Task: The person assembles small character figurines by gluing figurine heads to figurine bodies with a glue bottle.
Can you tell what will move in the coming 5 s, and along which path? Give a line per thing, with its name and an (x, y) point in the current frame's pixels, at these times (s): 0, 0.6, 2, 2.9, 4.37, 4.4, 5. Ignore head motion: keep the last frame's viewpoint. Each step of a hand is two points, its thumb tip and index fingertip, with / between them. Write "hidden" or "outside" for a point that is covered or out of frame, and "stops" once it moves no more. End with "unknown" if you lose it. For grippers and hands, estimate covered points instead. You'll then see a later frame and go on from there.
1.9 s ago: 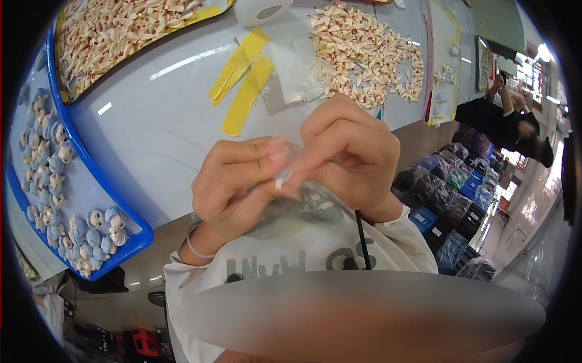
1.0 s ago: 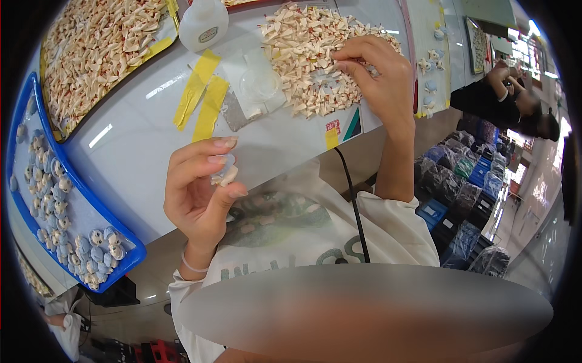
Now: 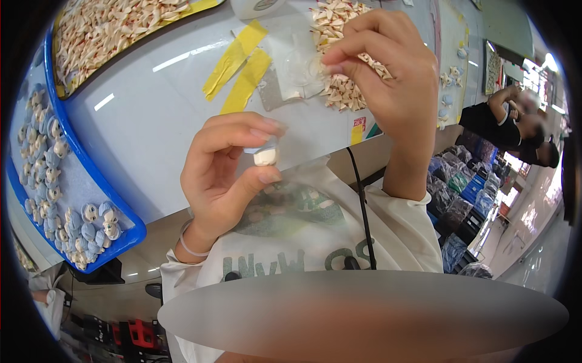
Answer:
blue and cream figurine head: (264, 152) (263, 157) (462, 99) hidden hidden hidden hidden
blue and cream figurine head: hidden hidden hidden (249, 163) (276, 171) (276, 170) (271, 157)
small cream pointed figurine part: (323, 71) (286, 152) hidden hidden hidden hidden hidden
small cream pointed figurine part: hidden hidden hidden (394, 75) (287, 168) (287, 167) (280, 158)
left hand: (275, 173)/(261, 134) (267, 190)/(256, 134) (67, 231)/(53, 212) (260, 190)/(238, 153) (284, 170)/(277, 148) (283, 169)/(277, 148) (290, 168)/(269, 141)
right hand: (340, 65)/(332, 54) (295, 155)/(304, 140) (456, 92)/(462, 84) (405, 75)/(407, 67) (289, 163)/(299, 157) (290, 164)/(299, 159) (355, 65)/(355, 55)

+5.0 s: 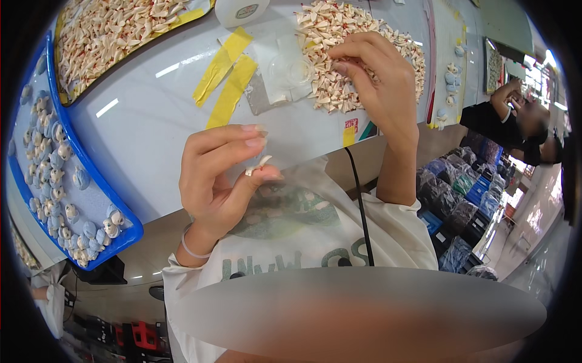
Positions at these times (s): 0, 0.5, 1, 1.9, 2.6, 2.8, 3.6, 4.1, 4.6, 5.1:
blue and cream figurine head: (256, 160) (251, 151) (255, 155) (254, 152) (245, 152) (245, 155) (250, 160) (250, 157) (433, 95) (458, 79)
small cream pointed figurine part: hidden (362, 53) (374, 58) (293, 71) (260, 151) (260, 155) (265, 163) (262, 165) hidden hidden
left hand: (276, 170)/(253, 144) (272, 165)/(250, 136) (268, 161)/(259, 134) (264, 177)/(251, 135) (248, 177)/(234, 132) (248, 180)/(237, 129) (254, 182)/(245, 135) (234, 181)/(239, 122) (256, 174)/(245, 121) (57, 226)/(45, 209)
right hand: (343, 66)/(342, 56) (372, 56)/(374, 50) (381, 63)/(379, 53) (314, 65)/(308, 57) (269, 151)/(273, 143) (273, 153)/(276, 144) (277, 145)/(275, 146) (271, 176)/(262, 135) (422, 106)/(429, 86) (456, 88)/(464, 77)

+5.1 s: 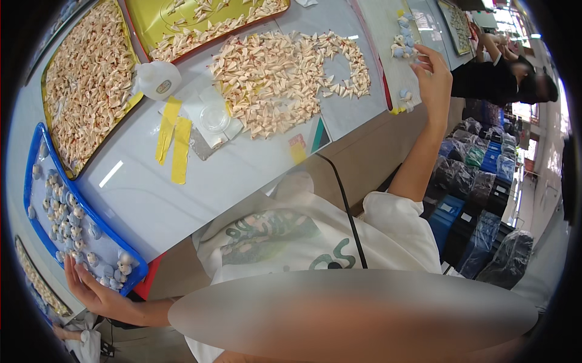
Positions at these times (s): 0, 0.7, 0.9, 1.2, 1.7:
blue and cream figurine head: hidden (92, 256) (111, 268) (189, 212) (201, 194)
left hand: (81, 267)/(70, 256) (95, 253)/(89, 255) (116, 273)/(99, 262) (185, 226)/(182, 201) (206, 205)/(200, 181)
right hand: (411, 63)/(414, 47) (367, 67)/(366, 58) (370, 62)/(368, 54) (365, 64)/(366, 54) (345, 97)/(340, 76)

